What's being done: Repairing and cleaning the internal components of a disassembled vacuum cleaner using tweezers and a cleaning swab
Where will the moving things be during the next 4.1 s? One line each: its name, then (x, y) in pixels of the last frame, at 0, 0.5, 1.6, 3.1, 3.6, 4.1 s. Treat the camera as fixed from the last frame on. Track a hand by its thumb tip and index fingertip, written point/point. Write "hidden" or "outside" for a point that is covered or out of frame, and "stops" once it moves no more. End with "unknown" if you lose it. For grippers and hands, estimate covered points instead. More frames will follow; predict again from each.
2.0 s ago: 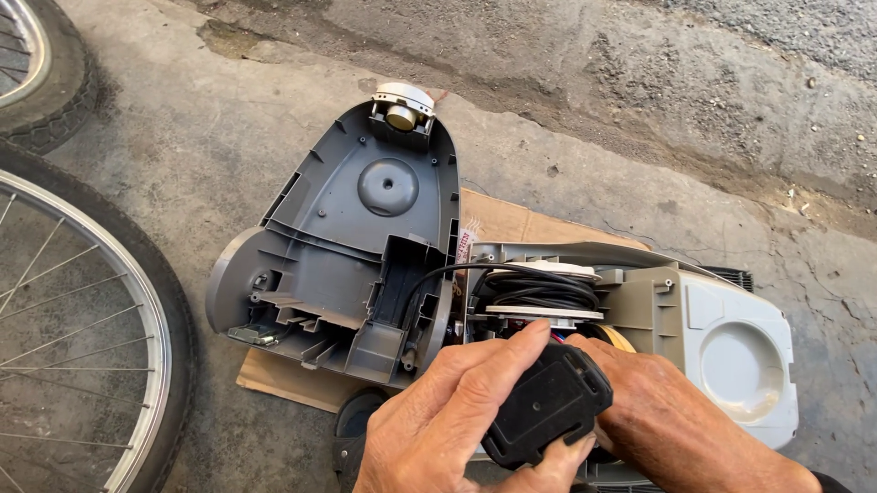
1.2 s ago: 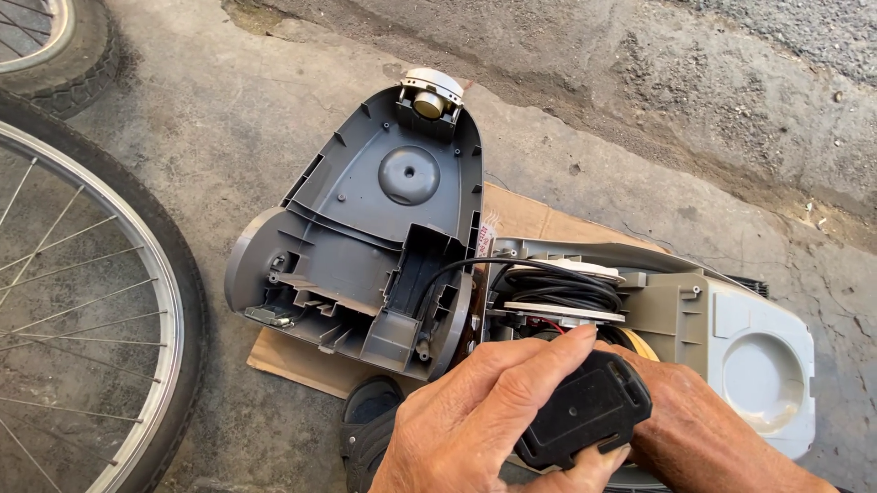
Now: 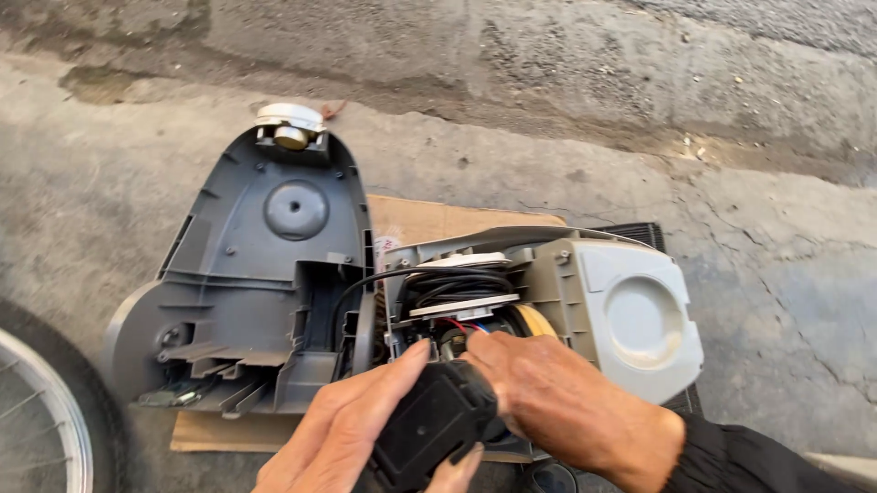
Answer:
black handheld blower: (434, 423) (433, 398) (425, 415) (422, 409) (408, 404) (440, 347)
small yellow brush: hidden hidden hidden (478, 384) (549, 370) (724, 465)
left hand: (471, 437)/(427, 339) (464, 407)/(425, 325) (427, 448)/(410, 366) (461, 428)/(462, 383) (444, 423)/(390, 342) (460, 412)/(457, 264)
right hand: (490, 381)/(476, 387) (483, 383)/(471, 382) (497, 392)/(486, 385) (505, 389)/(508, 391) (531, 378)/(554, 380) outside

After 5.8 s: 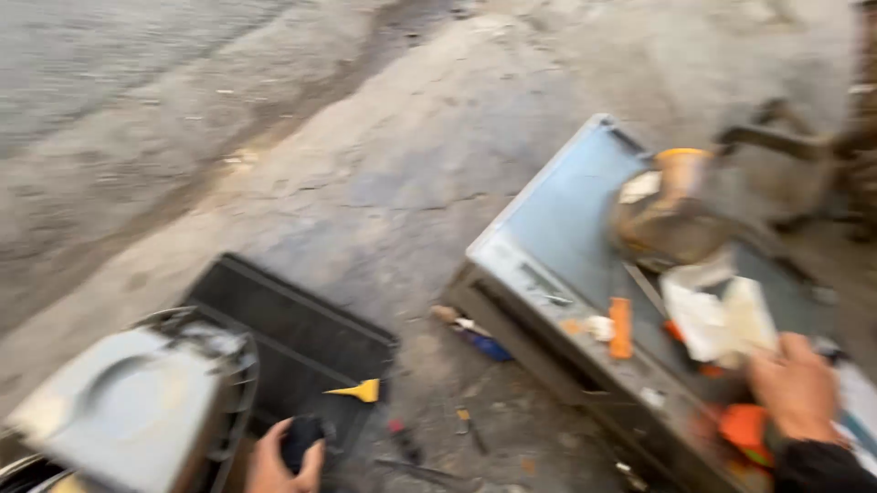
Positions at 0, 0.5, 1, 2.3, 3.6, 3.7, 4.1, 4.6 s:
black handheld blower: (302, 441) hidden hidden hidden (304, 460) stops
white tissue swab: (747, 318) (743, 354) (787, 319) (189, 367) (384, 344) (534, 306) (669, 332) outside
right hand: (762, 357)/(775, 369) (740, 382)/(748, 348) (780, 334)/(782, 342) (96, 466)/(86, 448) (395, 413)/(388, 388) (537, 351)/(534, 330) (624, 357)/(624, 364) outside

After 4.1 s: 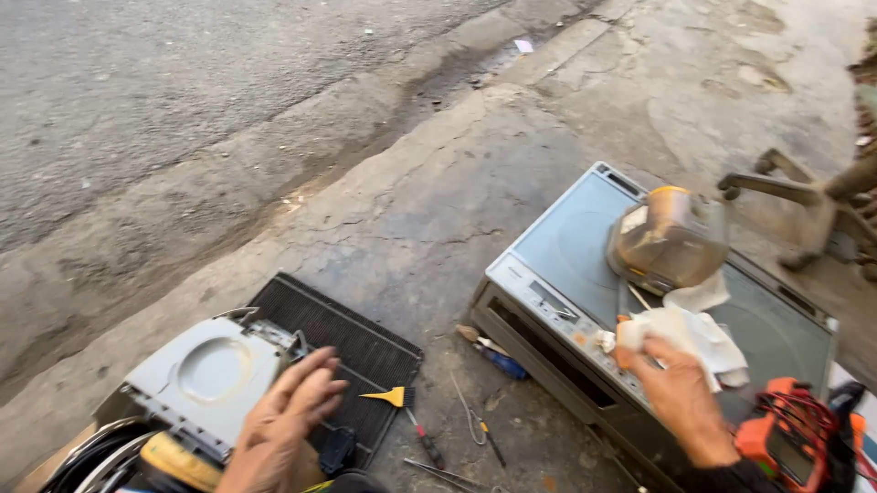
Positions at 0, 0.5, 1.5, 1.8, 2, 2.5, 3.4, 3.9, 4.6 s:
white tissue swab: (658, 336) (295, 463) outside outside outside outside outside outside outside
metal tweezers: (441, 474) hidden hidden (419, 362) (275, 384) (49, 474) (77, 455) (114, 480) outside
left hand: (322, 376)/(330, 352) (301, 472)/(311, 478) outside outside outside outside outside outside outside
right hand: (617, 354)/(618, 362) (298, 484)/outside unknown

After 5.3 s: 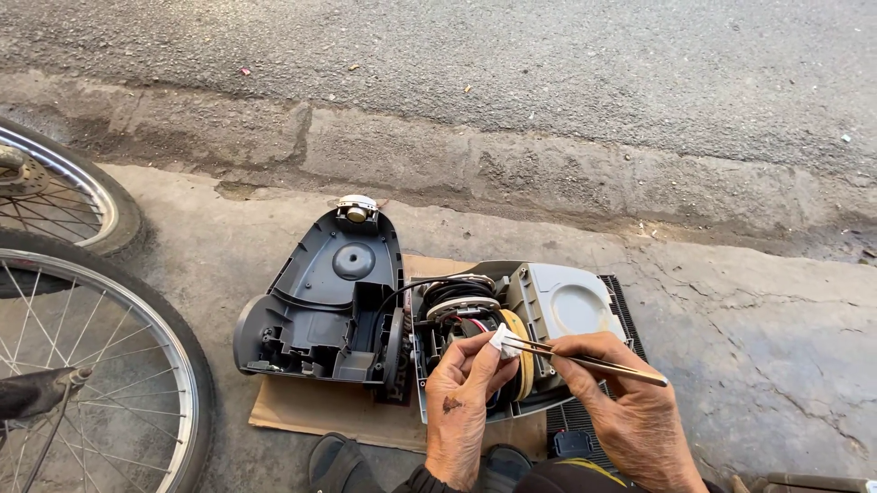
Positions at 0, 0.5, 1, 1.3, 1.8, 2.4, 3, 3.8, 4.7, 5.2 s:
white tissue swab: (504, 342) (506, 340) (562, 246) (546, 251) (568, 287) (591, 315) (588, 307) (444, 357) hidden hidden
metal tweezers: (589, 362) (589, 343) (631, 237) (597, 238) (624, 298) (651, 335) (627, 305) (467, 328) (464, 335) (467, 338)
vacuum body with motor and cord reel: (515, 334) (515, 334) (515, 334) (520, 338) (509, 355) (520, 369) (503, 354) stops
left hand: (493, 346)/(498, 336) (422, 372)/(430, 359) (514, 397)/(461, 366) (514, 405)/(443, 383) (497, 383)/(430, 355) (512, 392)/(447, 366) (513, 401)/(445, 369) (513, 405)/(456, 366) (510, 398)/(453, 364) (509, 396)/(453, 363)
right hand: (558, 364)/(551, 355) (555, 344)/(556, 339) (608, 239)/(614, 231) (589, 241)/(592, 235) (613, 295)/(620, 293) (637, 325)/(641, 326) (640, 309)/(635, 305) (459, 341)/(450, 341) (452, 349)/(447, 345) (451, 352)/(445, 349)

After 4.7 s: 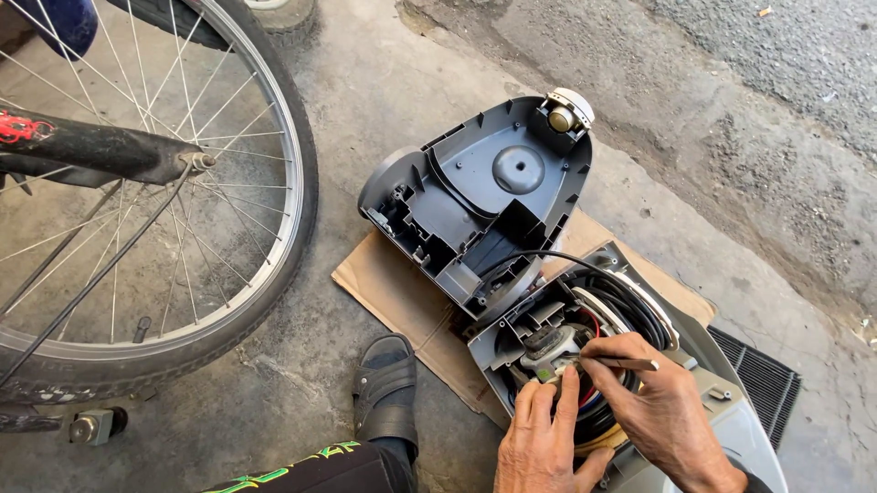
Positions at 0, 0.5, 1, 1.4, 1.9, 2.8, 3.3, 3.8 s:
metal tweezers: (612, 362) (616, 368) (617, 370) (622, 372) (612, 356) (619, 377) (616, 381) (616, 384)

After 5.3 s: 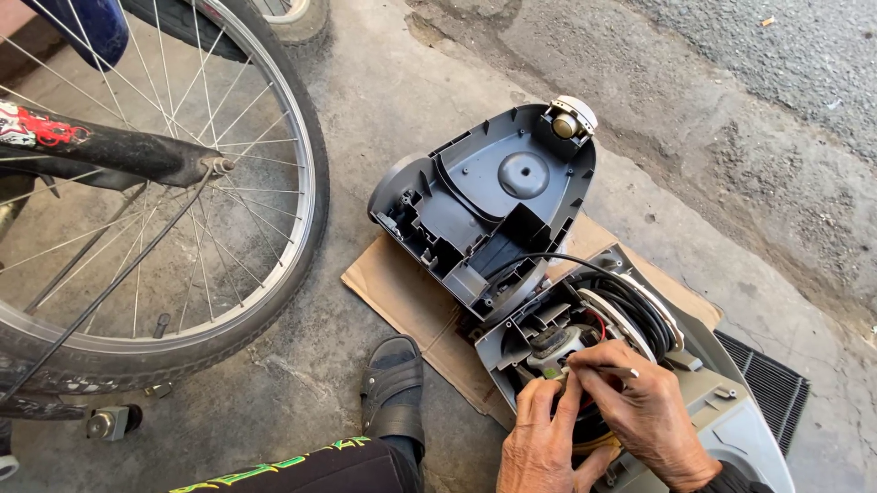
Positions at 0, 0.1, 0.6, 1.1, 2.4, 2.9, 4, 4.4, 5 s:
metal tweezers: (604, 368) (609, 368) (620, 372) (630, 370) (615, 363) (612, 369) (608, 364) (605, 368) (615, 371)
right hand: (577, 370)/(569, 364) (584, 370)/(575, 366) (592, 368)/(585, 365) (594, 374)/(591, 358) (590, 360)/(586, 355) (583, 369)/(581, 362) (583, 365)/(577, 361) (580, 369)/(574, 364) (587, 368)/(586, 361)

